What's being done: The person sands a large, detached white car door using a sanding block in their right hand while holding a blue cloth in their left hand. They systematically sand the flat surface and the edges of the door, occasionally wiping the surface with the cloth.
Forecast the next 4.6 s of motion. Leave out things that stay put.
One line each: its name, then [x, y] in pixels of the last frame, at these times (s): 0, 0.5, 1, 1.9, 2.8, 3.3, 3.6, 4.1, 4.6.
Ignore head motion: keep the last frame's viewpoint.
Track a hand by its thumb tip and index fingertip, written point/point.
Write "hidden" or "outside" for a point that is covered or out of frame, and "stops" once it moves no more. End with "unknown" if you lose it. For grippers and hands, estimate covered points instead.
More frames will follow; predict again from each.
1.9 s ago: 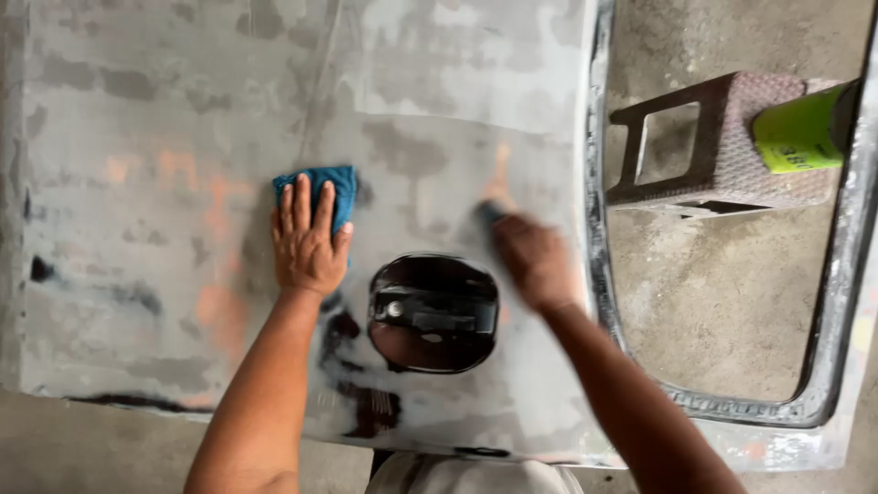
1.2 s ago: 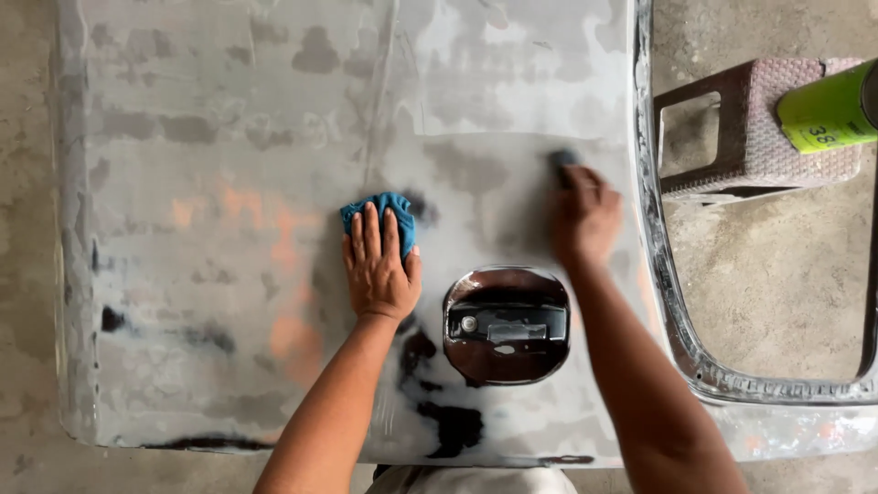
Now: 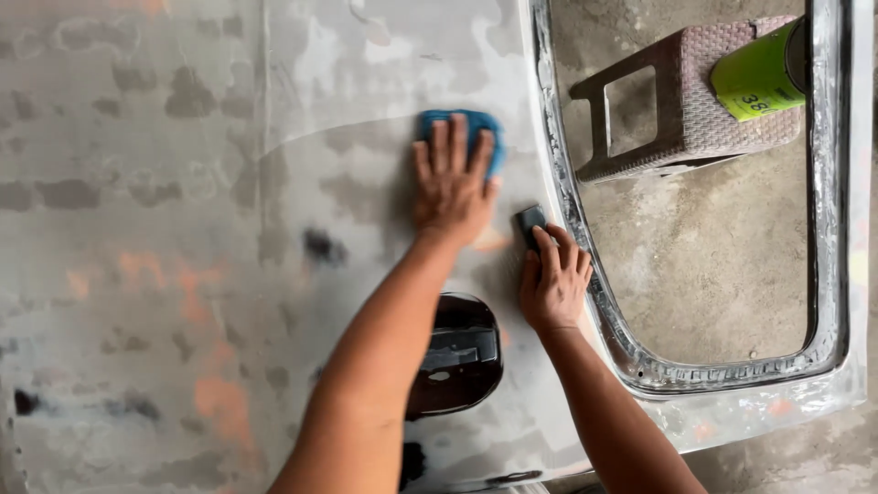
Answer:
blue cloth: [460, 144] [428, 143] [297, 297] stops
dark sanding block: [534, 228] [535, 228] [522, 206] [355, 189] [246, 196] [349, 148] [349, 234] [431, 152] [414, 195]
left hand: [498, 177]/[486, 129] [448, 175]/[443, 129] [334, 315]/[311, 277] stops
right hand: [531, 255]/[536, 227] [532, 255]/[538, 229] [521, 228]/[527, 201] [387, 203]/[372, 186] [285, 187]/[276, 174] [377, 173]/[364, 158] [379, 246]/[358, 233] [434, 186]/[424, 167] [423, 226]/[416, 204]

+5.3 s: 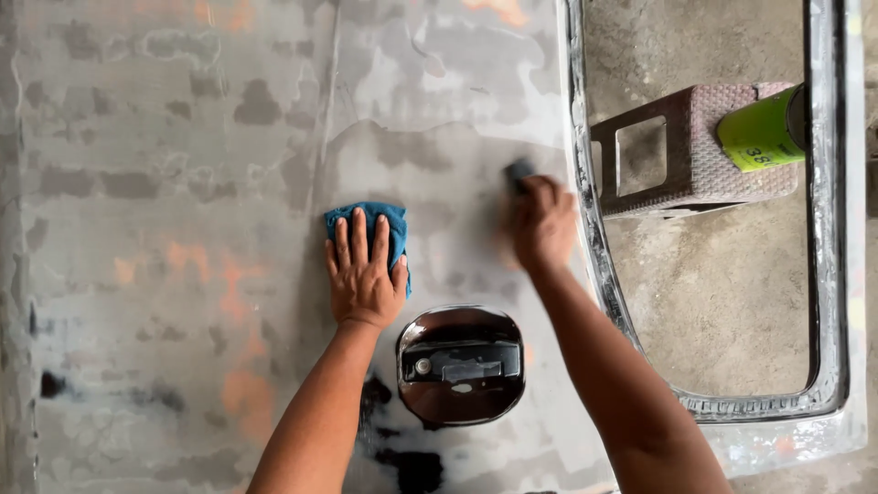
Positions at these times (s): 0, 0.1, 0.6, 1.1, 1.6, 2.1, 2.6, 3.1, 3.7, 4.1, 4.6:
dark sanding block: [521, 178] [448, 230] [430, 275] [467, 217] [528, 164] [533, 185] [527, 216] [513, 214] [420, 300] [412, 260] [440, 182]
left hand: [401, 258]/[382, 217] [403, 259]/[382, 218] [402, 260]/[382, 218] [402, 258]/[382, 217] [401, 258]/[382, 218] [402, 257]/[381, 218] [402, 257]/[382, 218] [401, 257]/[380, 218] [399, 257]/[379, 218] [393, 258]/[377, 219] [389, 259]/[363, 219]
right hand: [532, 200]/[534, 181] [457, 265]/[453, 235] [472, 257]/[451, 244] [491, 234]/[474, 219] [533, 183]/[534, 165] [540, 206]/[538, 190] [529, 245]/[533, 219] [531, 235]/[524, 219] [451, 317]/[426, 301] [444, 261]/[427, 243] [460, 212]/[448, 191]

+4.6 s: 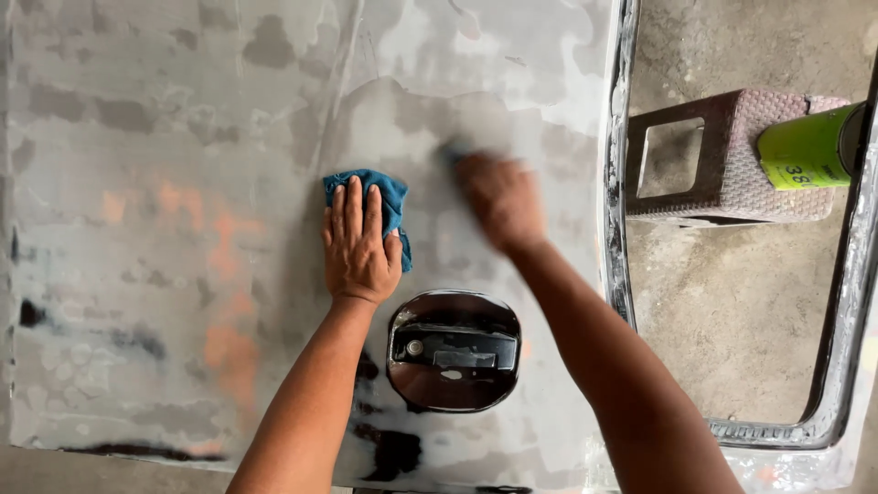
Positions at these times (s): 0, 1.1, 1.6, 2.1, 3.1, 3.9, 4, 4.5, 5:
blue cloth: [368, 206] [578, 267] [457, 242] [530, 384] [255, 454] [110, 399] [79, 383] [47, 330] [38, 321]
dark sanding block: [458, 156] [592, 342] [592, 342] [590, 363] [341, 465] [273, 305] [250, 307] [192, 306] [253, 350]
left hand: [393, 232]/[371, 186] [574, 308]/[595, 266] [488, 267]/[476, 224] [525, 416]/[549, 388] [277, 474]/[269, 438] [153, 411]/[122, 378] [121, 396]/[90, 363] [61, 361]/[62, 322] [54, 356]/[57, 317]
right hand: [476, 193]/[466, 167] [590, 363]/[599, 341] [591, 366]/[597, 344] [591, 386]/[595, 364] [346, 488]/[340, 466] [281, 335]/[276, 312] [258, 336]/[254, 313] [190, 335]/[186, 314] [245, 369]/[254, 356]

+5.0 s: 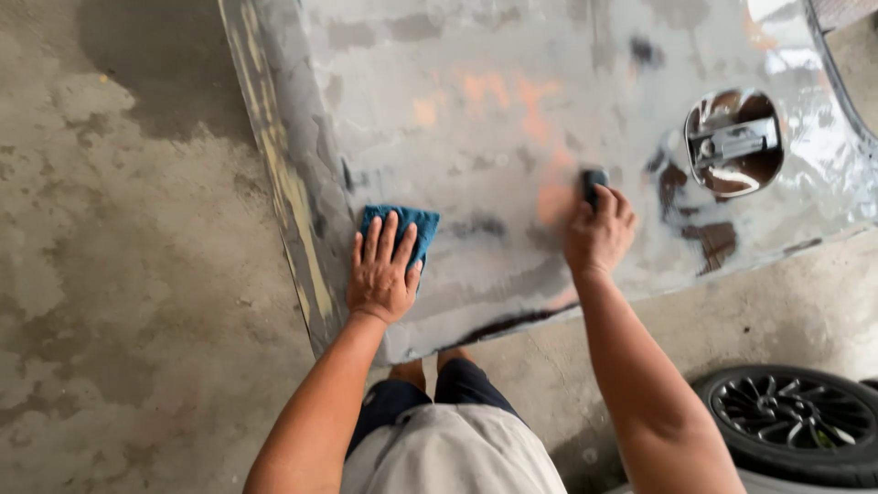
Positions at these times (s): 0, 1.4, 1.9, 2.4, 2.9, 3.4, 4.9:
blue cloth: [398, 236] [399, 237] [574, 188] [404, 257] [402, 248] [390, 195] [363, 81]
dark sanding block: [594, 189] [490, 286] [595, 262] [551, 234] [626, 190] [618, 128] [454, 160]
left hand: [419, 264]/[415, 226] [422, 264]/[417, 225] [590, 220]/[598, 180] [424, 287]/[419, 248] [428, 277]/[417, 235] [423, 217]/[405, 179] [398, 97]/[367, 63]
right hand: [588, 211]/[599, 193] [524, 305]/[502, 284] [601, 288]/[597, 266] [563, 258]/[559, 237] [615, 211]/[627, 193] [612, 148]/[618, 129] [488, 176]/[462, 166]

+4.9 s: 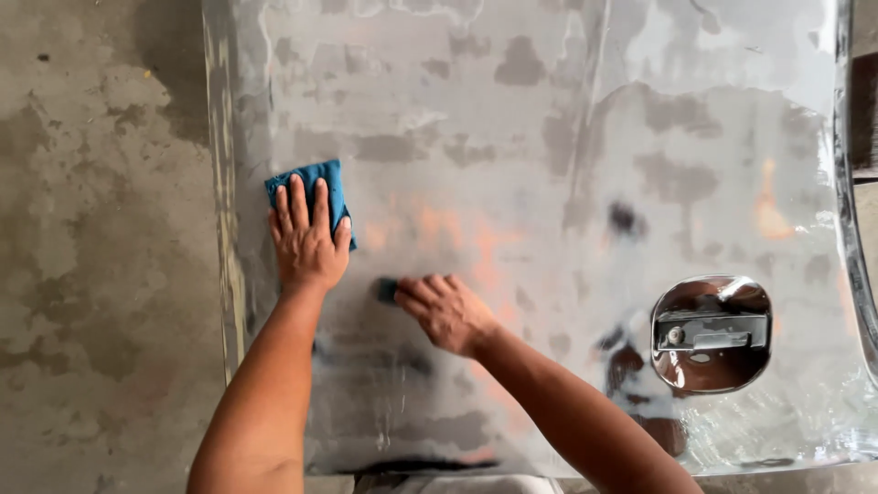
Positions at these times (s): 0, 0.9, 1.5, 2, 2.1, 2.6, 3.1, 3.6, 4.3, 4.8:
blue cloth: [310, 200] [300, 198] [300, 197] [302, 197] [303, 197] [399, 164] [456, 266] [366, 288] [368, 308] [364, 337]
dark sanding block: [392, 291] [571, 122] [656, 137] [618, 146] [692, 162] [686, 215] [684, 218] [658, 221] [644, 308] [695, 399]
left hand: [345, 220]/[319, 182] [335, 220]/[313, 180] [335, 220]/[312, 181] [337, 221]/[313, 181] [340, 223]/[315, 182] [437, 187]/[409, 149] [464, 299]/[473, 259] [400, 313]/[373, 276] [393, 341]/[384, 298] [384, 371]/[384, 328]
right hand: [424, 315]/[401, 296] [560, 143]/[575, 122] [624, 156]/[630, 137] [615, 172]/[617, 149] [659, 181]/[672, 161] [673, 234]/[689, 215] [673, 239]/[688, 216] [658, 247]/[660, 227] [631, 328]/[646, 308] [677, 408]/[696, 396]

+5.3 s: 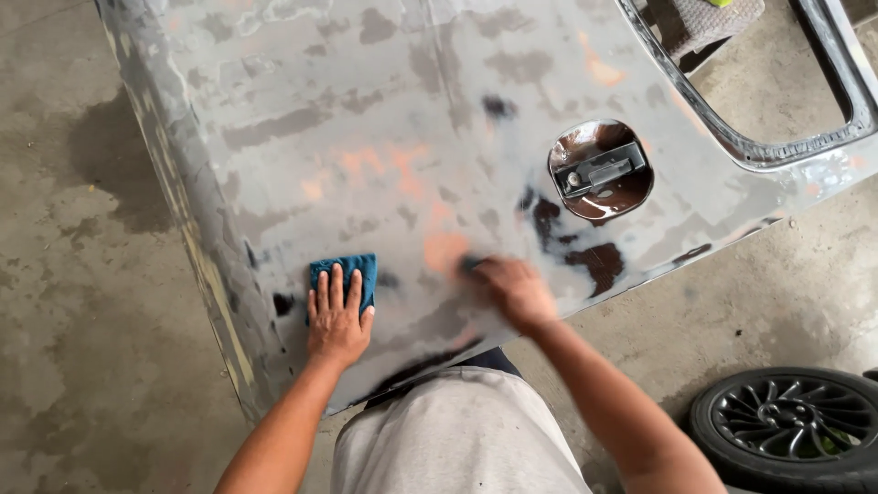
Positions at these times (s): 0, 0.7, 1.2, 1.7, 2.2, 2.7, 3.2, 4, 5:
blue cloth: [343, 283] [352, 305] [350, 304] [390, 276] [473, 165] [597, 104] [478, 71] [458, 102] [457, 89]
dark sanding block: [475, 266] [448, 287] [418, 312] [462, 241] [613, 60] [674, 77] [581, 92] [513, 74] [517, 53]
left hand: [370, 309]/[356, 271] [375, 329]/[363, 290] [375, 329]/[363, 289] [420, 295]/[403, 261] [512, 173]/[481, 148] [614, 129]/[610, 95] [510, 77]/[485, 56] [485, 115]/[460, 93] [485, 101]/[460, 73]
right hand: [493, 286]/[482, 265] [473, 299]/[457, 284] [444, 328]/[422, 315] [488, 257]/[468, 240] [613, 78]/[614, 57] [672, 93]/[677, 73] [595, 115]/[586, 91] [530, 98]/[518, 80] [541, 76]/[525, 59]

